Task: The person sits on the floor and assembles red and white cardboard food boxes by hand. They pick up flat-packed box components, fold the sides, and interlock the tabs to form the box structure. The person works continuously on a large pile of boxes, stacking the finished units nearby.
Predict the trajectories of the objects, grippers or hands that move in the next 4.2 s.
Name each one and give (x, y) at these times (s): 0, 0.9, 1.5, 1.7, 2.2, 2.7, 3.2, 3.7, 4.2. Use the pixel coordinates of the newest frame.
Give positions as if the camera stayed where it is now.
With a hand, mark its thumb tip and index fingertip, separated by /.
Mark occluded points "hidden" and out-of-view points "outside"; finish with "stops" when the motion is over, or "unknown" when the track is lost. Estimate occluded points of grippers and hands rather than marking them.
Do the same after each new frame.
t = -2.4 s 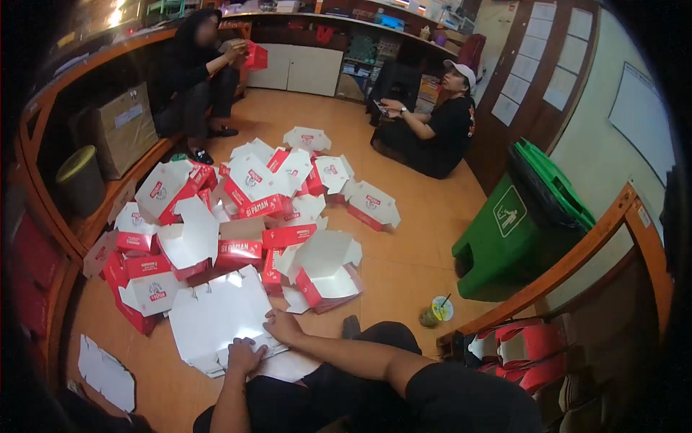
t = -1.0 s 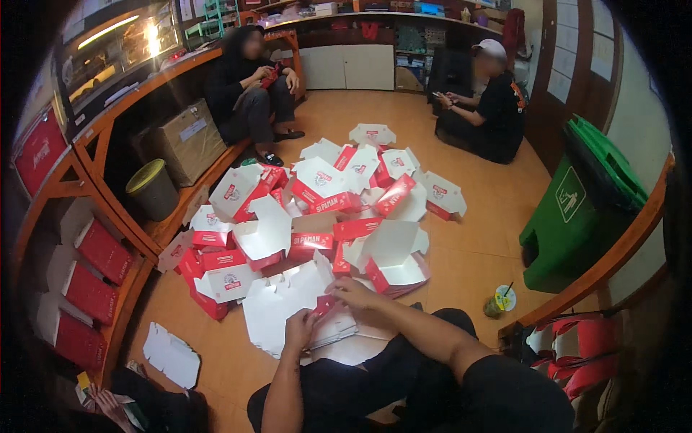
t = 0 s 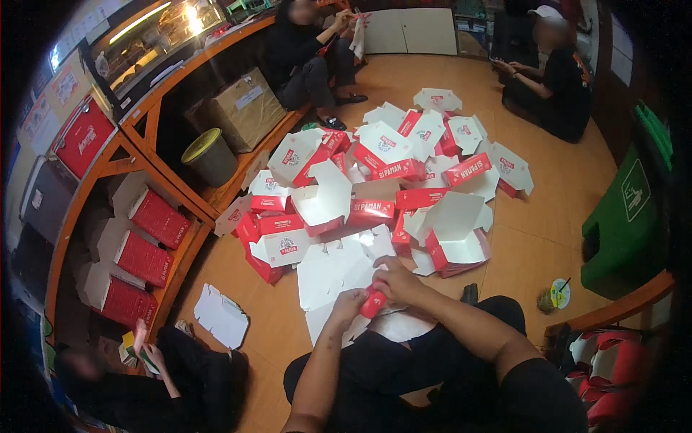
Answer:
red and white cardboard food box: (346, 281) (356, 260) (361, 262) (362, 262) (361, 260) (353, 253) (370, 271) (376, 264) (376, 269)
left hand: (367, 294)/(372, 294) (342, 270)/(325, 257) (357, 279)/(350, 270) (357, 275)/(349, 267) (351, 275)/(348, 275) (303, 274)/(319, 268) (350, 287)/(351, 279) (371, 286)/(358, 286) (383, 289)/(377, 293)
right hand: (378, 285)/(378, 280) (383, 266)/(386, 257) (384, 273)/(388, 265) (382, 276)/(385, 267) (385, 270)/(386, 252) (396, 253)/(393, 237) (388, 278)/(389, 275) (389, 274)/(392, 274) (390, 281)/(394, 281)

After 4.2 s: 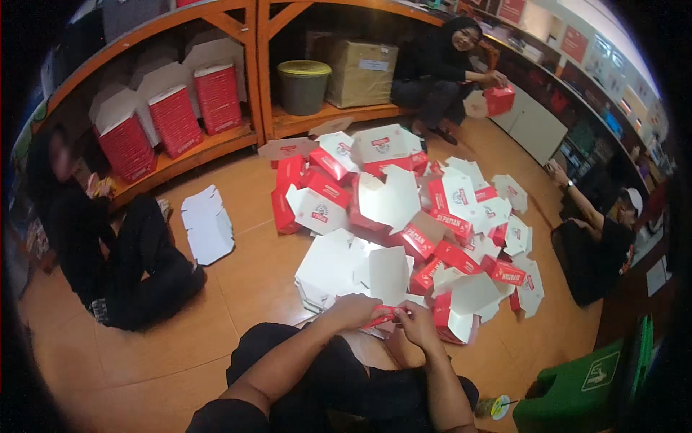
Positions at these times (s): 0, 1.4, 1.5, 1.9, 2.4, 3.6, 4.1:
red and white cardboard food box: (384, 290) (387, 289) (394, 289) (397, 285) (399, 308) (451, 227) (451, 227)
red and white cardboard food box: hidden hidden hidden hidden (347, 268) (352, 278) (355, 279)
left hand: (388, 314)/(377, 312) (377, 301)/(367, 304) (378, 301)/(369, 303) (387, 301)/(382, 300) (380, 286)/(381, 282) (375, 298)/(366, 293) (391, 320)/(379, 320)
right hand: (397, 310)/(397, 312) (393, 298)/(400, 294) (399, 296)/(407, 292) (398, 300)/(401, 296) (435, 300)/(435, 294) (383, 321)/(396, 316) (401, 315)/(400, 316)

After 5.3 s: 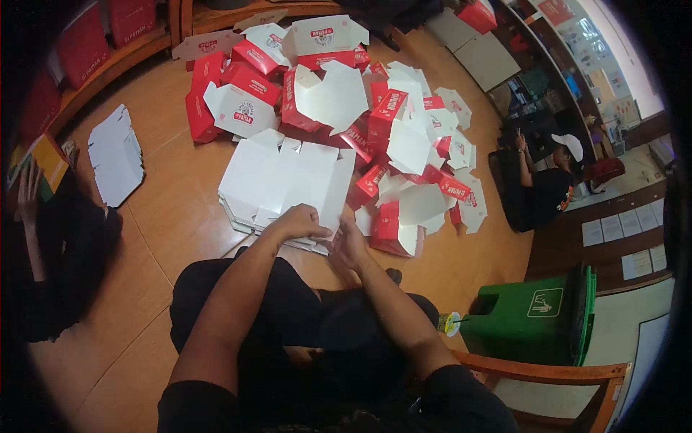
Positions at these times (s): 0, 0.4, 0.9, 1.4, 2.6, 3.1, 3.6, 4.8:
red and white cardboard food box: (288, 186) (292, 185) (299, 178) (293, 189) (341, 174) (337, 180) (354, 150) (349, 198)
left hand: (328, 235)/(313, 230) (324, 224)/(315, 226) (320, 217)/(314, 209) (315, 207)/(310, 212) (339, 205)/(337, 186) (337, 205)/(335, 195) (281, 149)/(297, 152) (336, 207)/(336, 199)
right hand: (342, 216)/(328, 216) (343, 217)/(341, 212) (362, 203)/(360, 198) (344, 205)/(347, 202) (355, 205)/(357, 202) (360, 208)/(364, 199) (394, 198)/(406, 180) (356, 210)/(355, 213)

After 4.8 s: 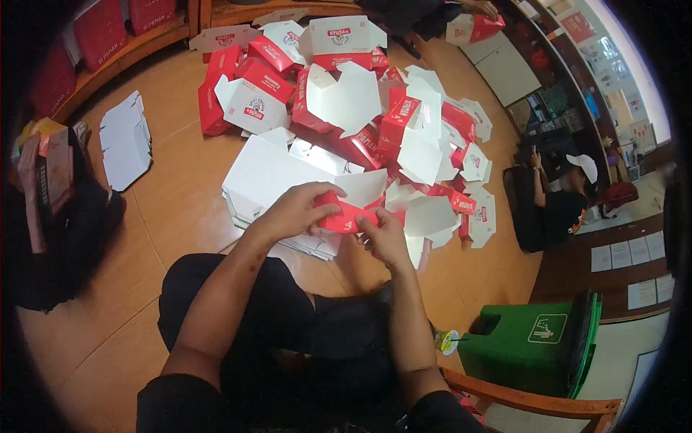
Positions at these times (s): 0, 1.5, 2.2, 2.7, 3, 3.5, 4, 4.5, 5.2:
red and white cardboard food box: (351, 204) (347, 208) (343, 204) (340, 208) (338, 203) (344, 200) (337, 198) (410, 78) (410, 78)
left hand: (337, 212)/(339, 203) (329, 204)/(315, 199) (326, 208)/(311, 212) (330, 216)/(315, 219) (333, 214)/(332, 209) (309, 188)/(312, 170) (312, 177)/(309, 181) outside/(474, 428) outside
right hand: (359, 217)/(359, 220) (347, 222)/(351, 232) (363, 209)/(370, 198) (343, 215)/(349, 206) (349, 215)/(350, 213) (391, 211)/(393, 198) (372, 213)/(374, 201) (397, 165)/(395, 152) (319, 238)/(328, 220)

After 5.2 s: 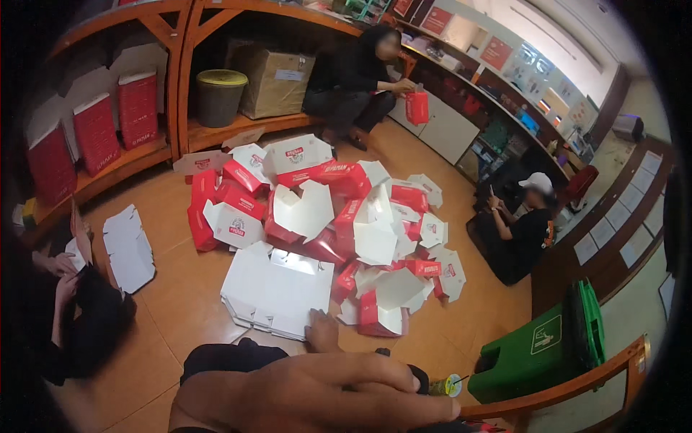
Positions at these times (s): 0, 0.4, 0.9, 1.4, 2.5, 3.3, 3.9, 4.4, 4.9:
red and white cardboard food box: (278, 290) (276, 290) (282, 288) (302, 291) (312, 301) (335, 287) (350, 295) (353, 291) (362, 279)
left hand: outside (451, 411)/(440, 413) (488, 428)/outside (408, 360)/(408, 341) (289, 318)/(292, 323) (294, 297)/(282, 278) (303, 308)/(298, 298) (295, 292)/(293, 290) (248, 271)/(241, 255)
right hand: (305, 327)/(309, 310) (292, 333)/(296, 325) (292, 324)/(293, 322) (310, 321)/(309, 312) (305, 324)/(306, 316) (323, 301)/(326, 299) (320, 308)/(323, 306) (338, 297)/(347, 280) (347, 292)/(345, 288)

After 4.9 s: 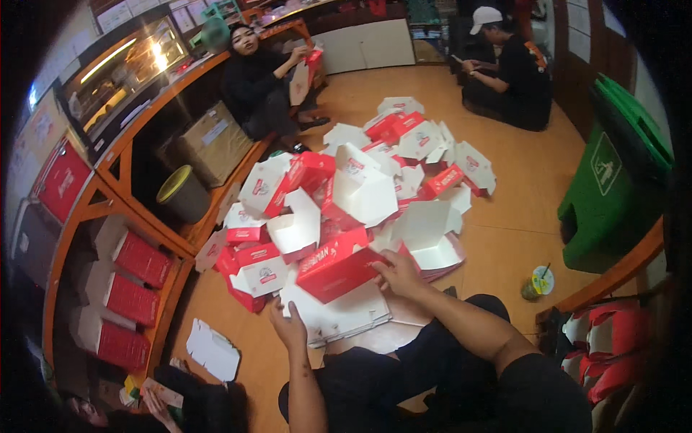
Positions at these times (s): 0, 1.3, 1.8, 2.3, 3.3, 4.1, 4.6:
red and white cardboard food box: (341, 266) (346, 295) (347, 297) (349, 296) (346, 303) (358, 209) (358, 209)
left hand: (289, 304)/(275, 296) (360, 318)/(355, 320) (344, 315)/(343, 325) (344, 312)/(339, 323) (302, 300)/(318, 295) (278, 298)/(287, 292) (374, 324)/(368, 310)
right hand: (374, 267)/(373, 263) (363, 305)/(364, 302) (360, 301)/(353, 291) (358, 307)/(356, 297) (359, 273)/(354, 275) (379, 306)/(384, 290) (373, 296)/(377, 283)

